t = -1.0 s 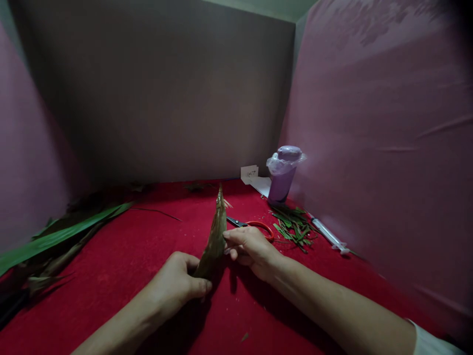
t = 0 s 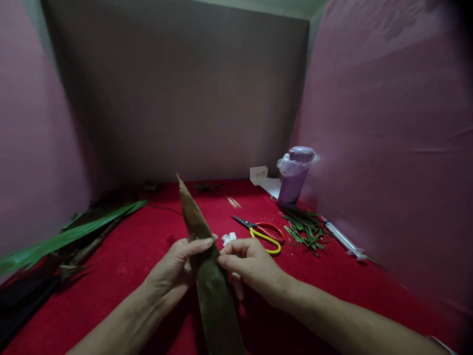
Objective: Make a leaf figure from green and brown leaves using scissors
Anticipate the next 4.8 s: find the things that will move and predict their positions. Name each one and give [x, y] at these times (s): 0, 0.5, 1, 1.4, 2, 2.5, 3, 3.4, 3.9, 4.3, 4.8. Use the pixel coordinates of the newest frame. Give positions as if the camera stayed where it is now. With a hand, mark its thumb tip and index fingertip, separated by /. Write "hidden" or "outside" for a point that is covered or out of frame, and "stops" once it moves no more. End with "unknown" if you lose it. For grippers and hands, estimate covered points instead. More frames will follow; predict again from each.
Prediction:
long brown leaf: [211, 282] [213, 284] [209, 287] [207, 288] [206, 290] [202, 293] [202, 297] [201, 295] [201, 296] [202, 292] [203, 290]
left hand: [214, 241]/[219, 244] [218, 243]/[217, 251] [208, 235]/[207, 243] [202, 231]/[205, 233] [199, 230]/[201, 229] [185, 221]/[187, 218] [168, 212]/[167, 213] [162, 210]/[159, 209] [157, 209]/[158, 204] [155, 204]/[162, 205] unknown
right hand: [217, 260]/[220, 269] [219, 255]/[226, 265] [220, 266]/[225, 275] [218, 271]/[222, 280] [218, 274]/[222, 284] [218, 282]/[220, 291] [217, 293]/[220, 298] [218, 292]/[221, 296] [218, 293]/[221, 297] [219, 288]/[221, 293] [220, 285]/[222, 292]

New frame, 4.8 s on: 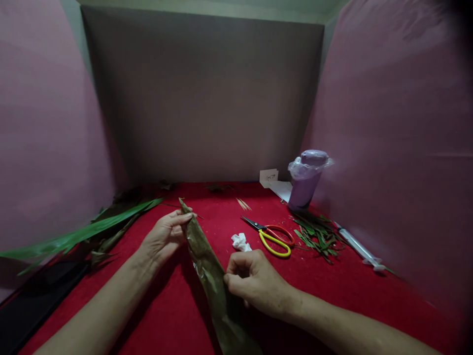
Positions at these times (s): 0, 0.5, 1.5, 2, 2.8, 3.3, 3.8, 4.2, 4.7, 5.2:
long brown leaf: [214, 283] [214, 283] [214, 284] [216, 281] [217, 278] [221, 270] [223, 268] [215, 258] [221, 254] [219, 256]
right hand: [230, 280]/[232, 287] [230, 280]/[232, 287] [231, 279]/[231, 286] [231, 275]/[232, 283] [230, 275]/[232, 280] [229, 259]/[236, 268] [229, 251]/[233, 261] [226, 263]/[231, 267] [229, 255]/[235, 260] [226, 257]/[232, 262]

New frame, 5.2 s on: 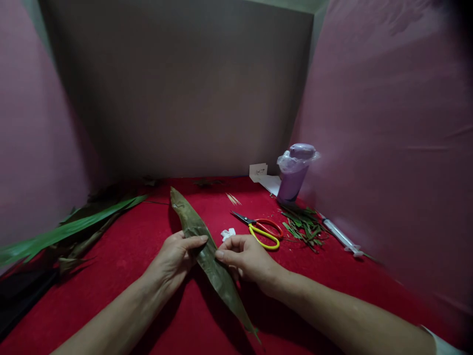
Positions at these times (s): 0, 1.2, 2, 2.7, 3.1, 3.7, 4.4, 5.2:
long brown leaf: [207, 254] [197, 231] [196, 226] [191, 226] [190, 222] [189, 218] stops
left hand: [211, 239]/[205, 238] [216, 241]/[208, 238] [219, 247]/[212, 246] [217, 245]/[208, 243] [215, 241]/[206, 241] [214, 240]/[206, 235] [213, 238]/[205, 232] [215, 242]/[210, 235]
right hand: [215, 255]/[221, 260] [214, 260]/[221, 265] [215, 256]/[222, 263] [215, 260]/[221, 266] [214, 259]/[220, 267] [216, 251]/[222, 264] [219, 262]/[222, 271] [219, 256]/[224, 268]

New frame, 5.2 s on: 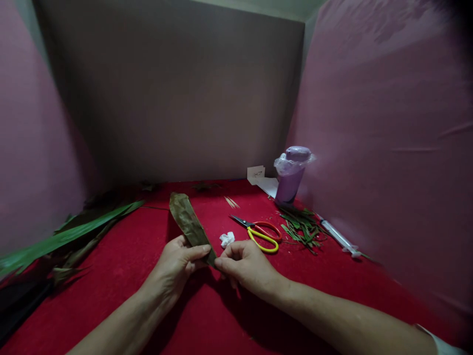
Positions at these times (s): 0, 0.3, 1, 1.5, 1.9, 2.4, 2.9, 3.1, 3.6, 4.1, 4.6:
long brown leaf: [188, 221] [189, 220] [186, 218] [185, 217] [187, 218] [187, 217] [202, 226] [203, 229] [190, 201] [203, 231] [214, 235]
red and yellow scissors: [255, 231] [255, 231] [252, 231] [249, 230] [247, 224] [248, 226] [245, 230] [243, 233] [238, 243] stops
left hand: [214, 247]/[209, 240] [216, 251]/[212, 241] [212, 245]/[208, 235] [211, 246]/[206, 234] [211, 247]/[208, 235] [212, 247]/[208, 236] [218, 254]/[218, 236] [216, 256]/[220, 237] [141, 196]/[159, 202] [168, 244]/[172, 247] [170, 250]/[175, 255]
right hand: [218, 262]/[223, 273] [216, 259]/[222, 272] [257, 230]/[258, 232] [253, 228]/[252, 226] [249, 223]/[245, 212] [250, 226]/[249, 227] [226, 229]/[212, 218] [215, 223]/[205, 224] [198, 187]/[193, 199] [202, 225]/[191, 231] [211, 233]/[205, 237]

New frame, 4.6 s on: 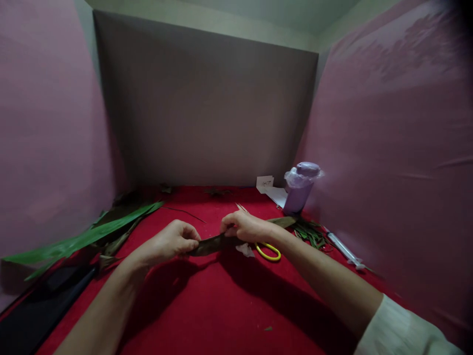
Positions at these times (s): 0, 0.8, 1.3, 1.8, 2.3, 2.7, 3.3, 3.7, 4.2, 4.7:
long brown leaf: [233, 237] [242, 235] [240, 235] [242, 235] [248, 233] stops
wooden toothpick: hidden hidden [242, 207] [243, 205] [217, 250] stops
left hand: [198, 247]/[202, 251] [203, 249]/[204, 252] [202, 250]/[204, 253] [206, 249]/[207, 251] [209, 248]/[207, 250] stops
right hand: [229, 235]/[223, 238] [244, 209]/[246, 205] [242, 209]/[244, 205] [247, 204]/[244, 204] [222, 252]/[220, 260] [221, 252]/[219, 259] [221, 252]/[218, 260] [221, 252]/[218, 261] [221, 253]/[218, 261] [221, 253]/[224, 262]

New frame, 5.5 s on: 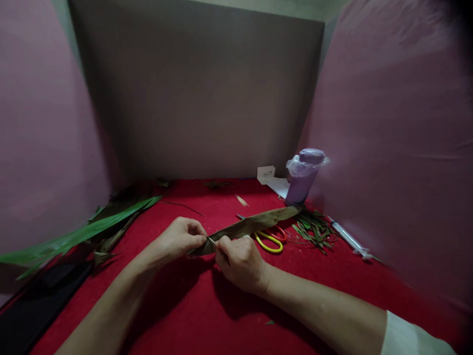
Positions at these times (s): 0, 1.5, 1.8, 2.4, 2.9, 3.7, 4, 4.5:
long brown leaf: [248, 225] [248, 218] [248, 213] [249, 211] [249, 217] [251, 216] stops
wooden toothpick: [213, 242] [218, 238] [220, 237] stops
left hand: [208, 241]/[206, 243] [212, 239]/[214, 245] [215, 237]/[217, 243] [218, 237]/[217, 245] [215, 221]/[220, 244] [218, 237]/[222, 243] stops
right hand: [219, 248]/[221, 257] [223, 242]/[222, 250] [221, 240]/[222, 253] [222, 240]/[218, 253] [220, 243]/[220, 256] [223, 241]/[218, 255] [224, 240]/[220, 254] [225, 237]/[221, 253]

